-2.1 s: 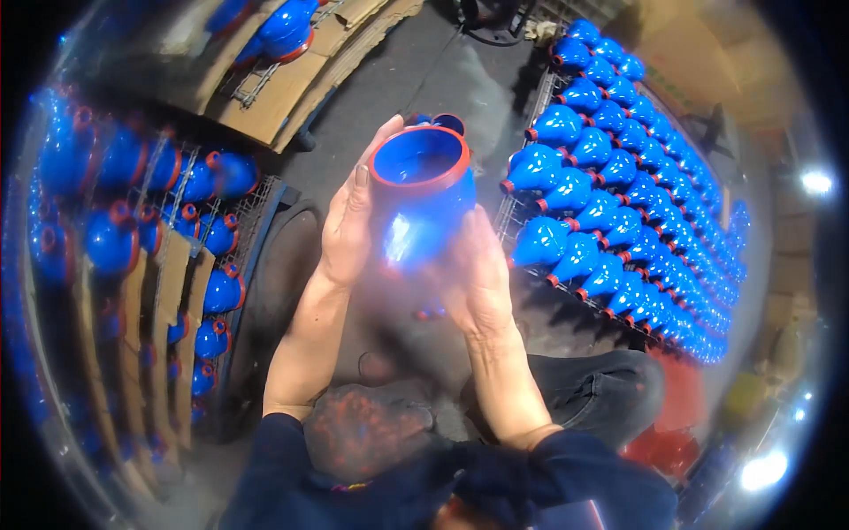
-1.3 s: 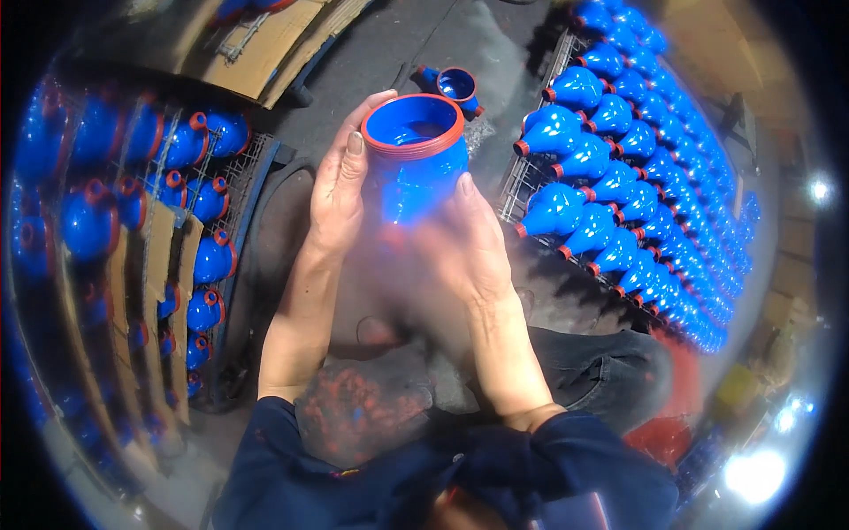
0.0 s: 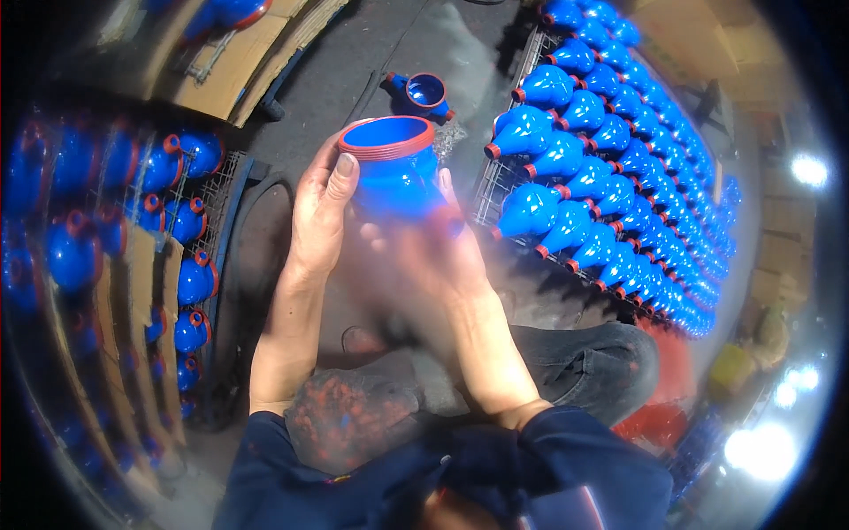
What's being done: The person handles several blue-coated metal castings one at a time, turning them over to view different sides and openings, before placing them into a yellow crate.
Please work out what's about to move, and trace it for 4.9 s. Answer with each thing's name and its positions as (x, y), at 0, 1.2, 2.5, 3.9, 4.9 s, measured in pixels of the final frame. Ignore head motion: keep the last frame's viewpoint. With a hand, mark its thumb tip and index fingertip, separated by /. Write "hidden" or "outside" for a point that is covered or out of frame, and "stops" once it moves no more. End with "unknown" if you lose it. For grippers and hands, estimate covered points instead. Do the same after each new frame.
blue casting with red rim: (394, 175) (371, 178) (408, 190) (418, 230) (379, 220)
blue casting with red rim: hidden (421, 156) (421, 156) (421, 156) (375, 139)
left hand: (347, 152)/(368, 128) (309, 130)/(373, 122) (384, 139)/(421, 144) (324, 282)/(319, 261) (315, 263)/(312, 258)
right hand: (452, 169)/(383, 174) (408, 191)/(376, 182) (449, 187)/(388, 189) (424, 263)/(411, 232) (395, 198)/(404, 181)

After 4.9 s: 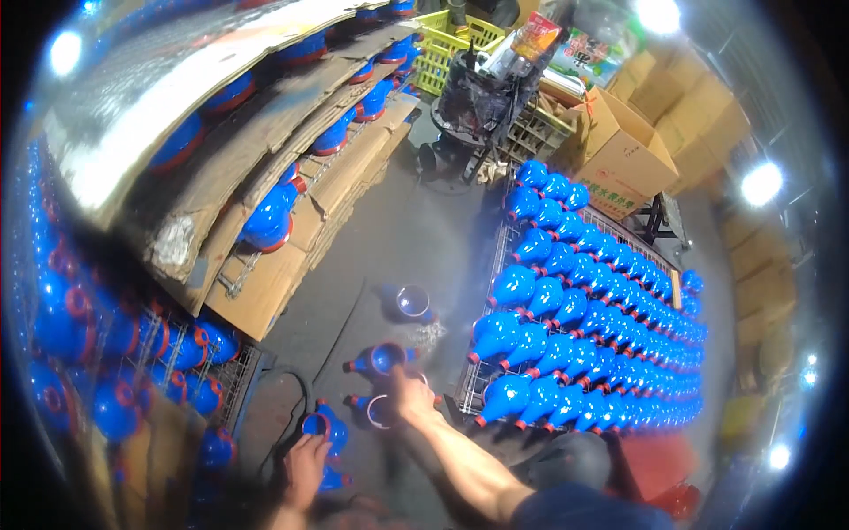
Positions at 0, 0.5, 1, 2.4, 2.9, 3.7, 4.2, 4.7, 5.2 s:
blue casting with red rim: (381, 409) (366, 447) (610, 518) (816, 290) (789, 174) (688, 82) (684, 61) (659, 34) (644, 20)
blue casting with red rim: (385, 359) (413, 385) hidden hidden hidden hidden hidden hidden hidden
blue casting with red rim: (324, 428) (294, 486) outside (717, 116) (705, 44) (720, 78) (706, 83) (676, 46) hidden
left hand: (329, 446)/(326, 441) (282, 502)/(280, 502) outside (705, 108)/(698, 115) (699, 42)/(689, 46) (722, 77)/(723, 91) (705, 90)/(704, 100) (668, 48)/(666, 56) unknown
right hand: (394, 391)/(401, 376) (384, 455)/(395, 421) (612, 526)/(609, 484) (816, 306)/(809, 310) (792, 182)/(788, 185) (690, 84)/(679, 86) (688, 63)/(679, 63) (657, 35)/(648, 36) (643, 19)/(634, 21)

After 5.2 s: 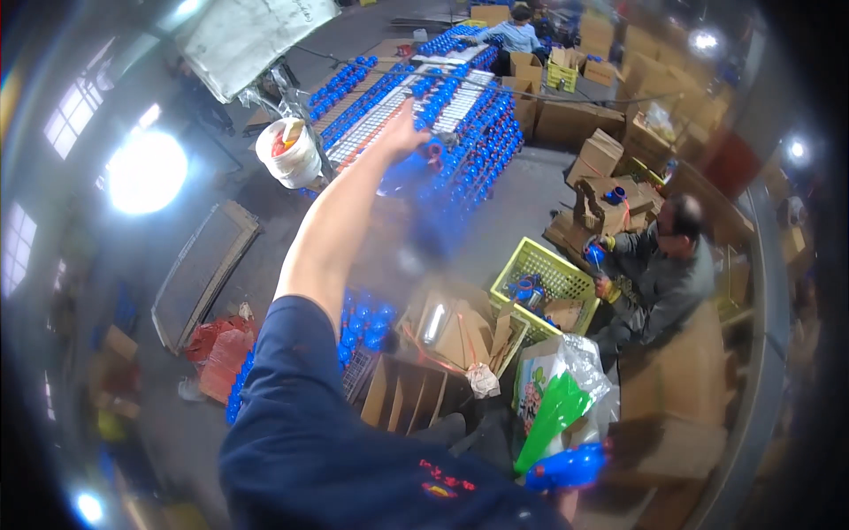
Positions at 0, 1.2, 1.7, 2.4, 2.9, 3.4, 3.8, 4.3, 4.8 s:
blue casting with red rim: (568, 469) (570, 470) (606, 438) (559, 403) (547, 395) (559, 377) (559, 377) hidden hidden
blue casting with red rim: hidden hidden hidden (569, 394) (545, 381) (551, 368) stops
blue casting with red rim: (414, 167) (468, 207) (504, 166) (527, 383) (513, 377) (523, 381) (553, 365) (569, 348) (580, 354)
left hand: (429, 136)/(411, 97) (467, 189)/(464, 161) (516, 145)/(508, 105) (524, 386)/(528, 385) (518, 389)/(519, 384) (521, 392)/(525, 390) (541, 388)/(543, 381) (561, 363)/(549, 347) (573, 369)/(558, 351)
right hand: (562, 462)/(566, 452) (570, 485)/(572, 479) (607, 445)/(612, 435) (562, 414)/(567, 402) (553, 396)/(549, 387) (545, 373)/(541, 378) (561, 353)/(551, 357) (582, 336)/(569, 339) (598, 334)/(576, 333)

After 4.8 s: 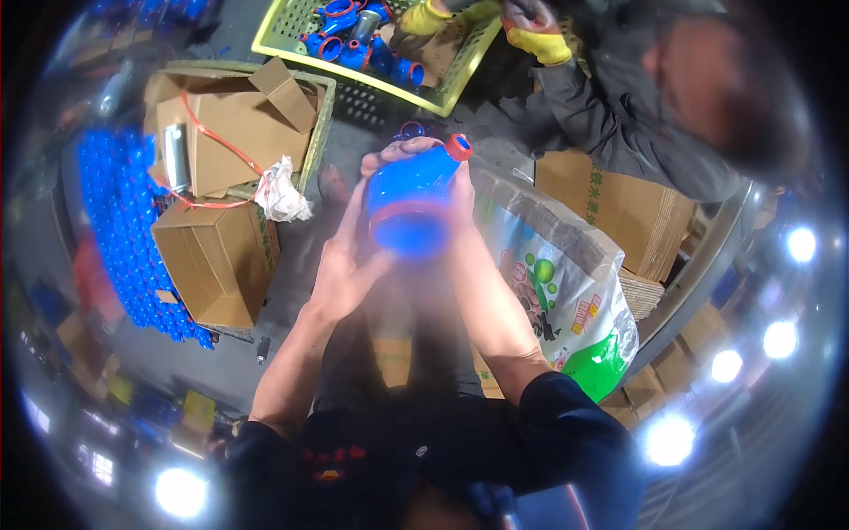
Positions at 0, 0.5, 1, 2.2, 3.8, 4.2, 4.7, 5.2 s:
blue casting with red rim: (413, 201) (330, 247) (306, 242) (271, 423) outside (305, 499) (163, 393) hidden
left hand: (394, 247)/(360, 184) (347, 310)/(270, 238) (321, 315)/(250, 242) (227, 419)/(206, 344) outside/(317, 502) (258, 453)/(302, 386) (110, 384)/(137, 355) unknown
right hand: (467, 145)/(401, 141) (390, 152)/(301, 169) (347, 153)/(283, 164) (187, 384)/(189, 357) outside outside unknown

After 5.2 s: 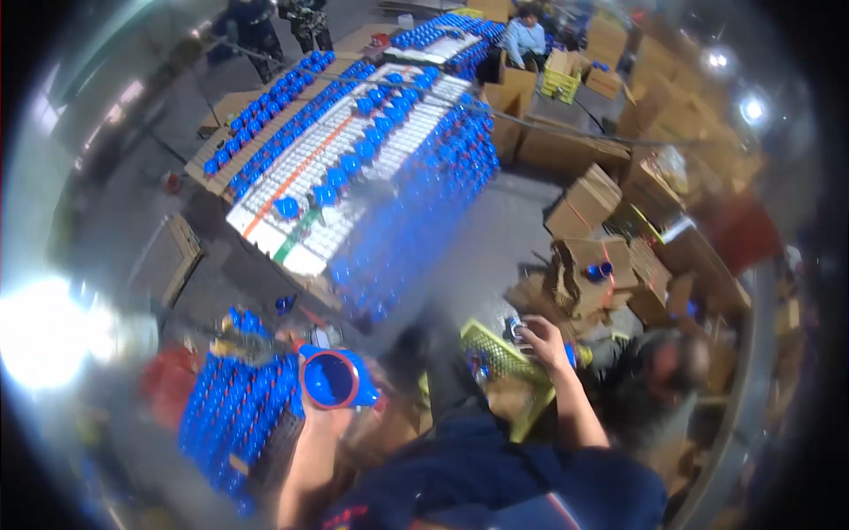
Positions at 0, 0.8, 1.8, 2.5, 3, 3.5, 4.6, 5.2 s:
blue casting with red rim: (334, 378) (421, 149) (487, 82) (422, 71) (417, 76) (416, 82) (414, 85) (409, 69)
flattened cardboard carton: hidden (419, 6) (419, 6) (437, 72) (437, 57) (444, 47) (463, 48) (463, 48)
left hand: (308, 353)/(352, 348) (409, 138)/(435, 147) (477, 75)/(492, 89) (427, 67)/(414, 71) (420, 69)/(405, 78) (417, 72)/(401, 84) (412, 76)/(401, 85) (414, 59)/(395, 70)
right hand: (523, 329)/(523, 320) (543, 244)/(540, 250) (541, 146)/(540, 153) (457, 105)/(450, 94) (450, 91)/(445, 78) (452, 67)/(448, 59) (496, 86)/(495, 76) (518, 103)/(515, 99)

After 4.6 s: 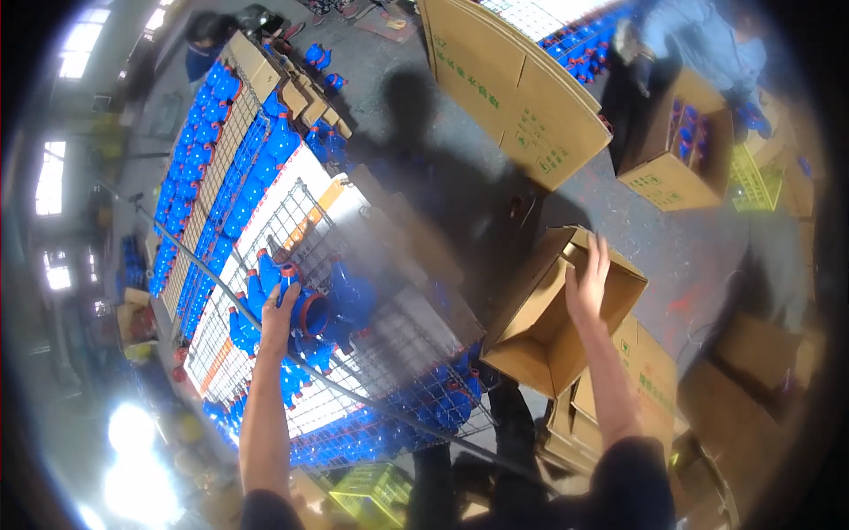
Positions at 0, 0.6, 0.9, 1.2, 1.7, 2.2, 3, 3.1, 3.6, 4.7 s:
blue casting with red rim: (300, 307) (279, 273) (295, 206) (315, 196) (323, 207) (318, 206) (327, 202) (326, 204) (327, 207) (319, 212)
open empty cardboard box: (560, 311) (569, 314) (577, 303) (577, 303) (577, 303) (562, 318) (621, 283) (624, 278) stops
left hand: (293, 286)/(285, 286) (279, 249)/(262, 244) (314, 196)/(277, 187) (332, 200)/(296, 179) (333, 212)/(318, 197) (331, 202)/(316, 190) (337, 207)/(323, 196) (338, 208)/(325, 196) (337, 210)/(325, 200) (332, 212)/(319, 203)
right hand: (573, 266)/(591, 234) (563, 376)/(574, 353) (453, 236)/(456, 181) (457, 183)/(455, 146) (576, 315)/(602, 303) (592, 344)/(599, 349) (622, 330)/(618, 332) (622, 322)/(617, 324) (624, 324)/(618, 323) (609, 332)/(620, 330)

